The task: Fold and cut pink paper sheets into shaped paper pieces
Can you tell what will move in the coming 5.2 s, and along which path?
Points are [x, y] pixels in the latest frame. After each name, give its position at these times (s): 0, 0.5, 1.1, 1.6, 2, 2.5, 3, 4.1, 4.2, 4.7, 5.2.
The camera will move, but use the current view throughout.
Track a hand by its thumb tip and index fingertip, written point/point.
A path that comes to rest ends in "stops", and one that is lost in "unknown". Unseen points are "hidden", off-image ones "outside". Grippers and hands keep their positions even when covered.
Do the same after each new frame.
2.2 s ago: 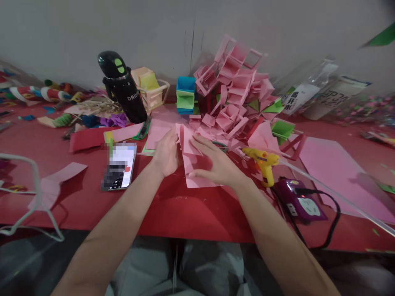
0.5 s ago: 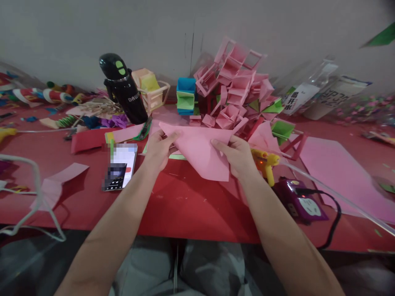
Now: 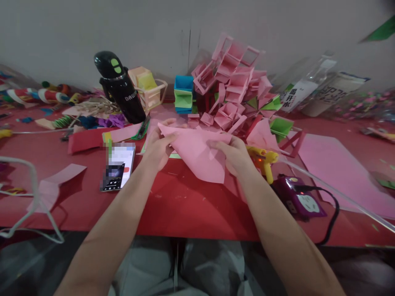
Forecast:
folded pink paper sheet: [199, 150] [199, 151] [201, 154] [205, 155] [203, 152] [196, 155] [197, 158] [194, 159] [193, 157] [189, 151] [198, 148]
left hand: [181, 135]/[174, 123] [180, 134]/[171, 130] [179, 132]/[170, 129] [175, 129]/[176, 130] [187, 139]/[187, 138] [187, 139]/[182, 132] [191, 143]/[186, 132] [179, 126]/[175, 124] [176, 125]/[172, 121] [166, 122]/[164, 119] [172, 124]/[172, 122]
right hand: [208, 142]/[210, 139] [211, 144]/[211, 142] [204, 145]/[202, 142] [207, 143]/[207, 139] [209, 142]/[210, 138] [203, 149]/[202, 145] [205, 147]/[205, 145] [203, 146]/[205, 148] [203, 148]/[204, 143] [203, 148]/[201, 145] [207, 140]/[211, 136]

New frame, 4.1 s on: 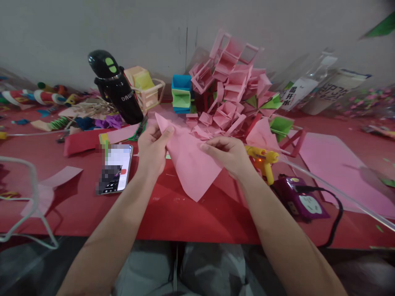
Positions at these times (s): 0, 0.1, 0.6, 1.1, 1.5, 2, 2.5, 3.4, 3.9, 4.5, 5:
folded pink paper sheet: [191, 160] [190, 158] [187, 152] [195, 149] [195, 146] [196, 150] [199, 151] [198, 151] [199, 150] [198, 152] [196, 154]
left hand: [176, 127]/[171, 124] [173, 126]/[169, 121] [162, 122]/[160, 120] [168, 124]/[169, 122] [170, 123]/[165, 124] [171, 125]/[166, 125] [172, 125]/[167, 125] [171, 123]/[168, 124] [167, 122]/[163, 127] [152, 115]/[159, 126] [155, 118]/[158, 129]
right hand: [201, 146]/[203, 149] [201, 149]/[202, 143] [200, 149]/[199, 145] [205, 140]/[209, 136] [205, 143]/[207, 134] [208, 138]/[207, 136] [208, 139]/[208, 136] [208, 140]/[209, 137] [208, 140]/[210, 136] [208, 141]/[209, 137] [205, 142]/[206, 138]

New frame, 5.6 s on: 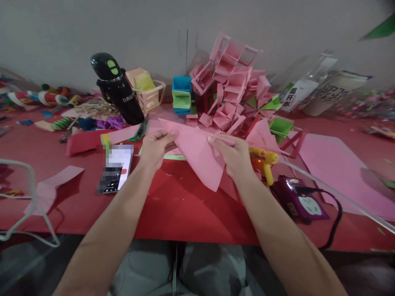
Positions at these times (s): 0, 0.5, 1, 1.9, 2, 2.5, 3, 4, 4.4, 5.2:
folded pink paper sheet: [198, 151] [196, 153] [198, 150] [200, 139] [203, 139] [206, 135] [207, 130] [193, 143] [183, 165] [195, 191]
left hand: [180, 132]/[171, 138] [170, 126]/[168, 131] [185, 134]/[180, 141] unknown
right hand: [209, 138]/[211, 136] [205, 140]/[206, 136] [209, 137]/[208, 135] [218, 130]/[218, 127] [219, 130]/[219, 126] [225, 128]/[225, 123] [227, 126]/[227, 122] [213, 136]/[214, 137] [210, 143]/[212, 141] [196, 167]/[196, 173]

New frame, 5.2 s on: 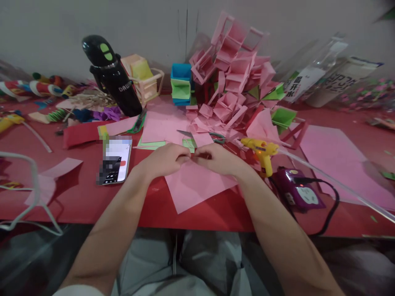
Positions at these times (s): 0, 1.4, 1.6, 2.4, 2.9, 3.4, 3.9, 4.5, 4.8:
folded pink paper sheet: [194, 183] [217, 122] [208, 143] [201, 167] [188, 157] [176, 135] [209, 152] [197, 160] [198, 173]
left hand: [185, 159]/[188, 164] [196, 148]/[197, 143] [183, 133]/[180, 120] [195, 144]/[187, 148] [177, 132]/[166, 138] [156, 118]/[153, 121] [152, 117]/[167, 126] [185, 146]/[178, 145] [172, 158]/[173, 154]
right hand: [195, 159]/[195, 165] [209, 132]/[210, 130] [209, 145]/[209, 137] [198, 157]/[198, 158] [202, 148]/[208, 154] [209, 132]/[207, 135] [216, 127]/[216, 127] [204, 152]/[202, 142] [202, 161]/[200, 156]

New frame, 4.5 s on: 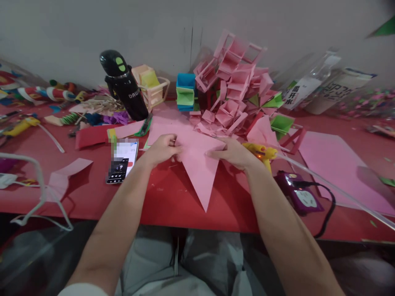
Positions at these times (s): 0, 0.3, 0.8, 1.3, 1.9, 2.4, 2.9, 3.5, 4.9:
folded pink paper sheet: [200, 163] [200, 175] [197, 164] [202, 161] [192, 166] [193, 144] [197, 142] [198, 143] [203, 145]
left hand: [190, 150]/[183, 148] [176, 160]/[177, 157] [177, 151]/[179, 149] [188, 149]/[187, 150] [194, 156]/[188, 158] [191, 134]/[188, 136] [198, 137]/[191, 138] [198, 137]/[192, 137] [194, 134]/[190, 137]
right hand: [207, 155]/[205, 146] [205, 164]/[203, 159] [206, 153]/[203, 152] [215, 151]/[205, 145] [205, 159]/[205, 161] [213, 137]/[215, 140] [205, 141]/[205, 142] [204, 141]/[204, 141] [206, 140]/[207, 142]

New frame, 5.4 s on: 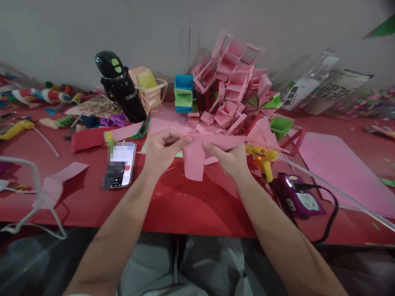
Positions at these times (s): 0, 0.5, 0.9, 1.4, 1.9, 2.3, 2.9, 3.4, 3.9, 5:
folded pink paper sheet: [201, 148] [200, 149] [199, 149] [199, 152] [200, 153] [205, 145] [215, 138] [220, 134] [221, 134] [189, 146]
left hand: [192, 139]/[184, 142] [191, 138]/[185, 139] [190, 138]/[183, 140] [188, 135]/[184, 139] [189, 134]/[184, 145] [200, 142]/[192, 150] [204, 145]/[198, 153] [206, 149]/[199, 155] [206, 151]/[196, 158] [178, 137]/[179, 138]
right hand: [205, 143]/[206, 147] [202, 145]/[203, 143] [201, 145]/[203, 143] [202, 144]/[204, 144] [203, 143]/[204, 142] [210, 137]/[211, 140] [224, 130]/[223, 131] [228, 126]/[229, 128] [231, 126]/[229, 129] [202, 142]/[201, 141]

